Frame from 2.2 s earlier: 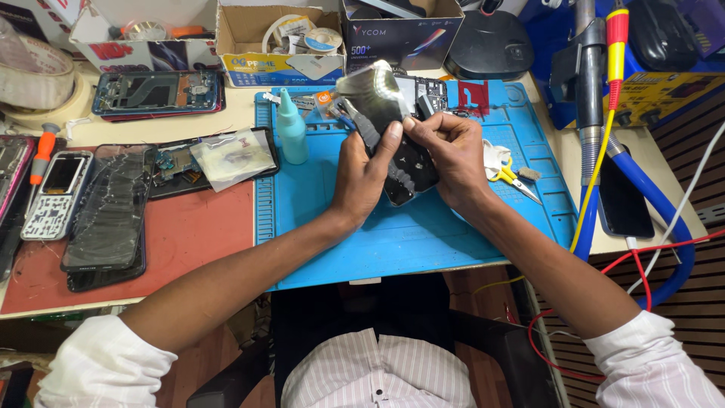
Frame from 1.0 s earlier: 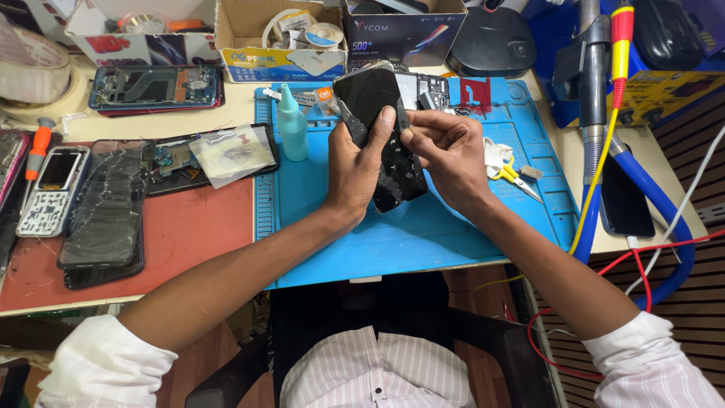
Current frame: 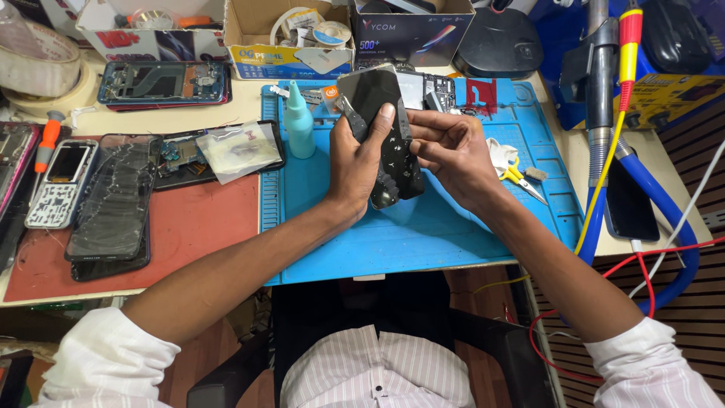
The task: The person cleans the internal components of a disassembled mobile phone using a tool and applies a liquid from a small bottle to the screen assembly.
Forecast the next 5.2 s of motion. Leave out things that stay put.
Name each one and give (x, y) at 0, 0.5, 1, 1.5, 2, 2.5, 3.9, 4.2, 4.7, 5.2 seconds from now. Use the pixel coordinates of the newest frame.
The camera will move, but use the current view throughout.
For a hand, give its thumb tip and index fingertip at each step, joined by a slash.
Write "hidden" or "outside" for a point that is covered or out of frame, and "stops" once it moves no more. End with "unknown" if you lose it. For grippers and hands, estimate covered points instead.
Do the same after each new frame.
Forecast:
cracked black phone screen assembly: (381, 136) (384, 138) (388, 139) (386, 136) (373, 124) (375, 124) (457, 98) (444, 108) stops
left hand: (389, 108)/(392, 115) (391, 111)/(394, 113) (373, 108)/(396, 114) (357, 103)/(389, 117) (339, 92)/(370, 105) (342, 88)/(364, 111) (395, 114)/(394, 83) (380, 102)/(385, 87) (383, 105)/(389, 89) (385, 109)/(393, 86)
right hand: (412, 141)/(400, 114) (407, 122)/(399, 118) (434, 99)/(413, 118) (412, 118)/(419, 93) (399, 148)/(410, 89) (396, 139)/(403, 99) (443, 105)/(446, 89) (431, 115)/(429, 103) stops

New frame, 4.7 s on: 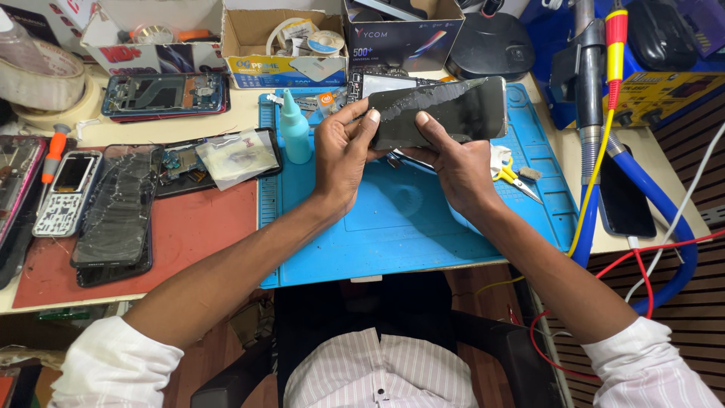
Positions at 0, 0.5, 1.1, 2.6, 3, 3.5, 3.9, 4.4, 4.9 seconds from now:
cracked black phone screen assembly: (437, 114) (438, 112) (437, 114) (439, 114) (437, 114) (452, 105) (448, 109) (451, 99) (450, 101)
left hand: (377, 112)/(383, 96) (379, 116)/(386, 93) (378, 113)/(382, 103) (378, 117)/(389, 108) (376, 107)/(388, 113) (386, 128)/(388, 96) (390, 141)/(389, 115) (391, 131)/(398, 107) (395, 136)/(396, 108)
right hand: (423, 119)/(417, 110) (423, 118)/(417, 109) (423, 121)/(415, 113) (426, 118)/(419, 113) (425, 119)/(416, 117) (433, 113)/(432, 104) (425, 119)/(435, 109) (418, 121)/(420, 118) (414, 127)/(420, 115)

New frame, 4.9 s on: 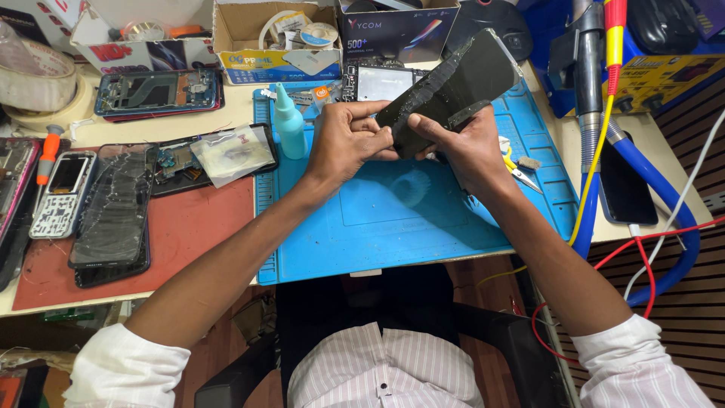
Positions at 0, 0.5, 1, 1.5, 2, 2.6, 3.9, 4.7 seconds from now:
left hand: (393, 131)/(394, 102) (393, 131)/(396, 101) (393, 134)/(396, 111) (395, 146)/(401, 126) (393, 142)/(404, 121) (395, 140)/(409, 120) (397, 141)/(404, 128) (392, 141)/(401, 136)
right hand: (412, 121)/(418, 108) (414, 120)/(419, 110) (415, 121)/(416, 117) (408, 129)/(416, 111) (411, 128)/(416, 114) (414, 124)/(418, 115) (423, 118)/(423, 121) (422, 120)/(423, 125)

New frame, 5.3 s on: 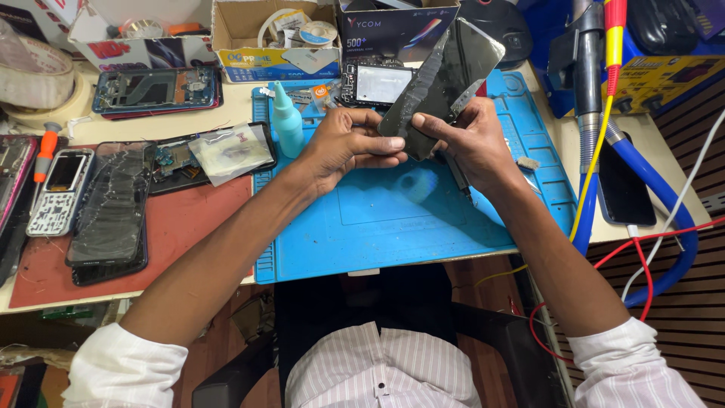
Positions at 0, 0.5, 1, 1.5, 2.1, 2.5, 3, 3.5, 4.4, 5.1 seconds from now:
left hand: (399, 143)/(398, 135) (400, 141)/(397, 136) (392, 135)/(401, 132) (396, 134)/(396, 136) (395, 130)/(406, 121) (394, 129)/(391, 134) (396, 121)/(394, 130) stops
right hand: (417, 120)/(417, 123) (418, 122)/(415, 123) (423, 116)/(420, 115) (418, 121)/(416, 119) (428, 108)/(421, 105) (416, 120)/(412, 117) (415, 119)/(409, 110) stops

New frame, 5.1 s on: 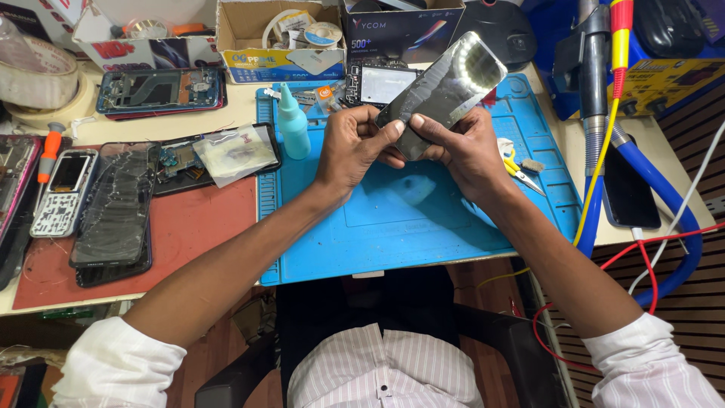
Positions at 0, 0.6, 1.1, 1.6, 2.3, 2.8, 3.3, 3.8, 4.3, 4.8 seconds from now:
cracked black phone screen assembly: (441, 95) (441, 95) (440, 95) (439, 96) (440, 94) (439, 96) (436, 95) (437, 96) (427, 98) (398, 134)
left hand: (401, 123)/(399, 131) (399, 120)/(397, 127) (400, 124)/(396, 129) (398, 120)/(399, 128) (399, 120)/(398, 128) (355, 88)/(389, 120) (341, 89)/(386, 119) (335, 86)/(391, 116) (333, 82)/(384, 124) (325, 86)/(384, 119)
right hand: (420, 120)/(413, 112) (421, 114)/(415, 110) (419, 116)/(411, 112) (416, 119)/(409, 115) (414, 118)/(409, 115) (415, 118)/(411, 112) (419, 115)/(412, 111) (425, 115)/(413, 114) (411, 132)/(401, 124) (398, 159)/(398, 166)

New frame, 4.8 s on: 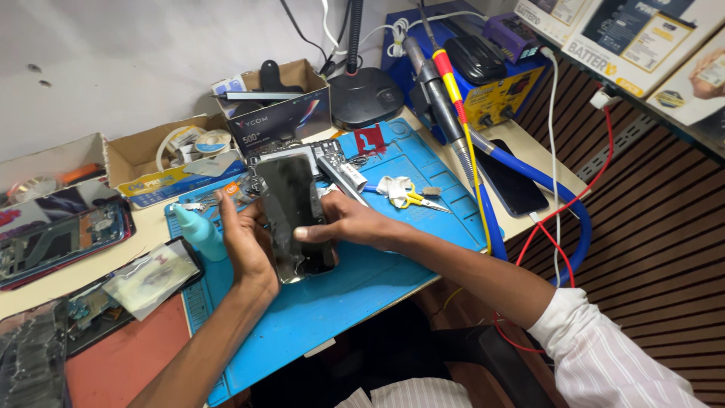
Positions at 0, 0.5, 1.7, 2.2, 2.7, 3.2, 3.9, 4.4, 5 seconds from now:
cracked black phone screen assembly: (294, 215) (291, 213) (303, 188) (306, 181) (308, 180) (315, 174) stops
left hand: (216, 198)/(280, 206) (217, 196)/(284, 201) (243, 189)/(279, 210) (282, 203)/(300, 198) (283, 206)/(299, 193) (277, 219)/(294, 184) (296, 215)/(294, 190) (296, 209)/(296, 202) (295, 211)/(298, 204)
right hand: (299, 238)/(305, 242) (299, 239)/(310, 240) (301, 206)/(300, 216) (302, 196)/(301, 203) (303, 195)/(302, 204) (309, 189)/(305, 198) (307, 191)/(303, 194) (308, 200)/(304, 204) (307, 196)/(303, 200)

